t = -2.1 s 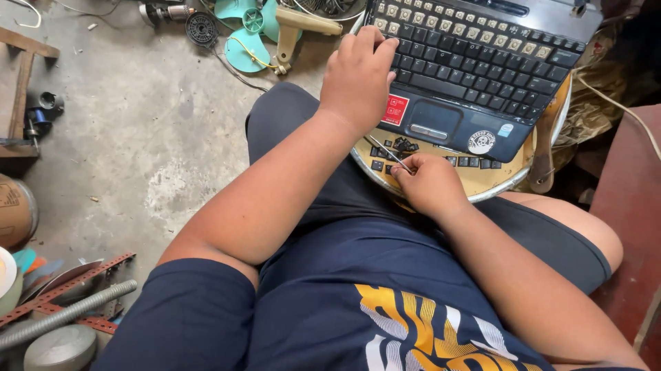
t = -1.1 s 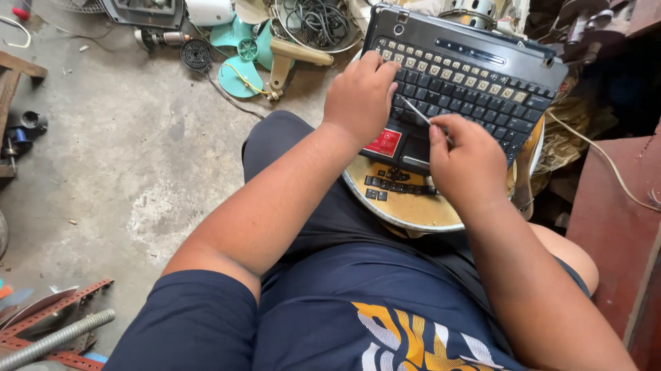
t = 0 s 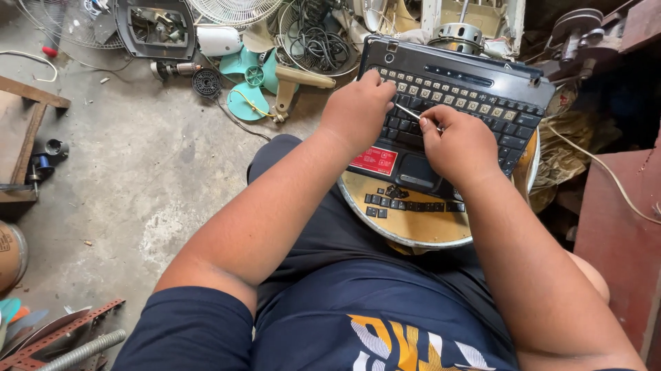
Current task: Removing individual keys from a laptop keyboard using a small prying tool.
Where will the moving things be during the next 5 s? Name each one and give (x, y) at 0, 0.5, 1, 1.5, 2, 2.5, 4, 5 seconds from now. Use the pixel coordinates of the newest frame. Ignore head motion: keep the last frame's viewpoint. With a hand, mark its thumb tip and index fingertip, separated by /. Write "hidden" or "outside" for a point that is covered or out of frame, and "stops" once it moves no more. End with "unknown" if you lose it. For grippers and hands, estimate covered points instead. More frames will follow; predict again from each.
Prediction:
small thin screwdriver: (416, 116) (434, 117) (416, 201) (395, 208) (392, 209) (397, 211) (422, 115) (424, 120)
black keycap: hidden hidden (407, 214) (390, 217) stops
left hand: (383, 105)/(383, 97) (398, 110)/(401, 102) (390, 144)/(393, 119) (380, 145)/(386, 119) (371, 148)/(387, 117) (383, 145)/(387, 119) (390, 111)/(399, 103) (396, 110)/(399, 100)
right hand: (429, 125)/(426, 126) (436, 131)/(429, 146) (416, 219)/(416, 221) (398, 220)/(402, 224) (394, 221)/(403, 226) (400, 220)/(408, 227) (442, 128)/(429, 118) (439, 129)/(430, 120)

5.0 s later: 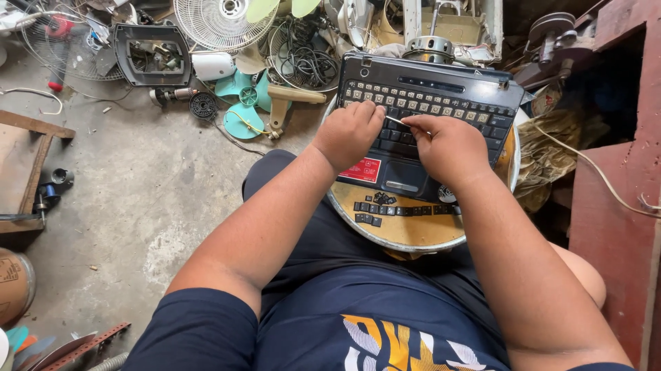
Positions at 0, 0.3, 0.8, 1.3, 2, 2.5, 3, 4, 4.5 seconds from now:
small thin screwdriver: (403, 124) (404, 122) (406, 125) (407, 125) (427, 157) (385, 214) (386, 214) (418, 129) (413, 128)
black keycap: hidden hidden hidden hidden (411, 179) (386, 225) stops
left hand: (377, 116)/(379, 107) (377, 117)/(380, 108) (378, 115)/(379, 111) (374, 113)/(377, 106) (402, 189)/(409, 176) (370, 149)/(371, 131) (370, 149)/(373, 131) (375, 125)/(383, 109) (373, 127)/(380, 112)
right hand: (417, 131)/(409, 123) (424, 133)/(415, 124) (421, 139)/(413, 129) (422, 137)/(414, 129) (418, 177)/(415, 180) (393, 227)/(398, 229) (390, 229)/(397, 221) (435, 133)/(441, 135) (432, 126)/(442, 141)

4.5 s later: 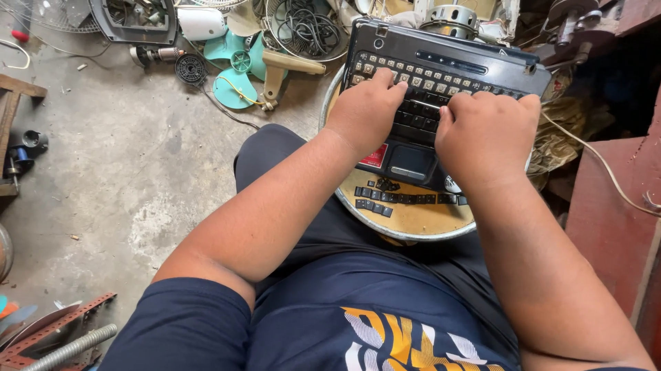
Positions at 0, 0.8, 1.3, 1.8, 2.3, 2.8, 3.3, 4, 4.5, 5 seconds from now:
small thin screwdriver: (432, 106) (436, 101) (434, 103) (432, 104) (450, 124) (418, 201) (399, 205) (562, 246) hidden hidden
black keycap: hidden (408, 86) (419, 103) (430, 122) (442, 141) (416, 211) (402, 216) (397, 218) stops
left hand: (387, 103)/(396, 87) (402, 95)/(400, 82) (400, 97)/(399, 85) (394, 91)/(404, 78) (428, 144)/(435, 129) (398, 138)/(404, 112) (396, 135)/(401, 114) (399, 137)/(401, 97) (405, 137)/(404, 97) (407, 135)/(408, 97)
right hand: (453, 105)/(462, 122) (454, 101)/(462, 106) (449, 108)/(450, 111) (447, 107)/(446, 111) (445, 142)/(440, 156) (423, 217)/(425, 218) (408, 218)/(414, 223) (489, 231)/(485, 248) unknown

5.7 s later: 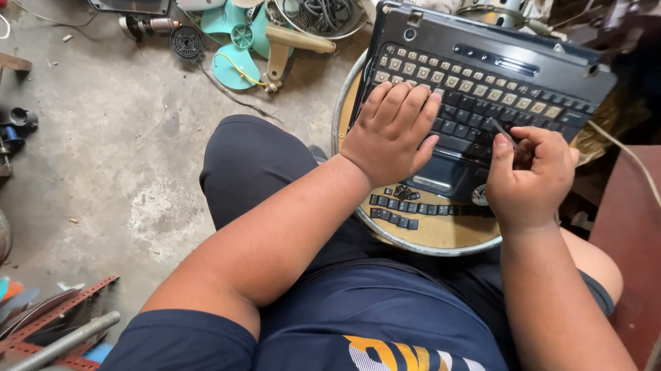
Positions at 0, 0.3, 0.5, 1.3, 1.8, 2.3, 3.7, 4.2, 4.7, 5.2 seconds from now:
black laptop: (470, 113) (486, 118) (493, 122) (495, 124) (489, 124) stops
small thin screwdriver: (504, 133) (497, 140) (456, 144) (456, 137) (490, 71) hidden (625, 102) (621, 104) (618, 113) (625, 115)
left hand: (435, 135)/(437, 92) (441, 135)/(436, 93) (439, 136)/(436, 88) (438, 140)/(446, 89) (444, 143)/(447, 96) (454, 143)/(457, 98) (486, 164)/(495, 104) (484, 162)/(497, 104) stops
right hand: (503, 142)/(517, 134) (504, 134)/(508, 142) (470, 109)/(476, 103) (473, 96)/(478, 82) (486, 84)/(497, 75) (562, 106)/(570, 87) (572, 113)/(607, 83) (571, 114)/(607, 84) (577, 121)/(586, 96) (575, 123)/(586, 93)

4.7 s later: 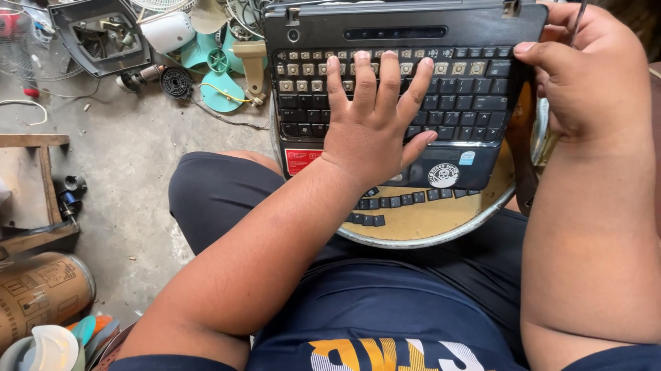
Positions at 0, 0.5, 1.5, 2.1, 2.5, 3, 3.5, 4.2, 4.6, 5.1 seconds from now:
small thin screwdriver: (576, 26) (582, 27) (578, 28) (580, 21) (588, 61) (482, 141) (411, 194) (428, 179) (399, 99) (390, 94)
left hand: (432, 125)/(424, 62) (431, 124)/(424, 60) (429, 122)/(418, 63) (428, 123)/(417, 66) (412, 124)/(409, 78) (368, 133)/(365, 91) (365, 145)/(371, 112) (367, 136)/(361, 100) (362, 94)/(357, 65) (358, 93)/(356, 69)
right hand: (529, 50)/(531, 16) (524, 55)/(528, 13) (522, 53)/(522, 28) (527, 52)/(528, 24) (546, 91)/(557, 62) (499, 164)/(492, 150) (432, 192)/(431, 189) (448, 188)/(443, 179) (443, 124)/(421, 107) (429, 116)/(414, 102)

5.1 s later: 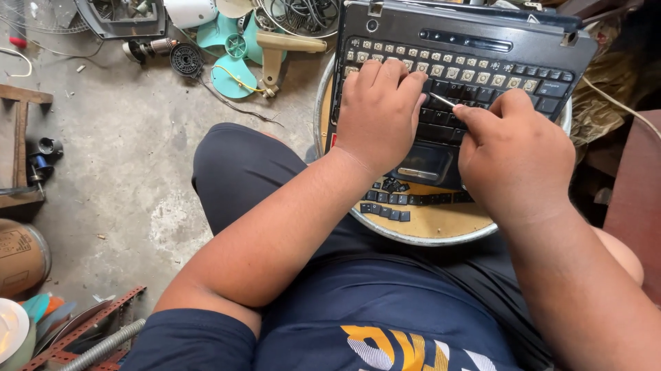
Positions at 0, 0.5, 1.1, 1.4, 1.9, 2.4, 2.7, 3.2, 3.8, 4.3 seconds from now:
small thin screwdriver: (445, 101) (448, 100) (445, 99) (442, 98) (448, 86) (459, 76) (457, 79) (454, 85) (449, 84) (451, 89)
right hand: (478, 125)/(467, 111) (474, 128)/(467, 110) (475, 122)/(470, 111) (469, 123)/(466, 112) (478, 108)/(473, 95) (508, 68)/(493, 70) (500, 75)/(486, 74) (472, 90)/(467, 85) (470, 88)/(465, 85) (476, 92)/(474, 91)

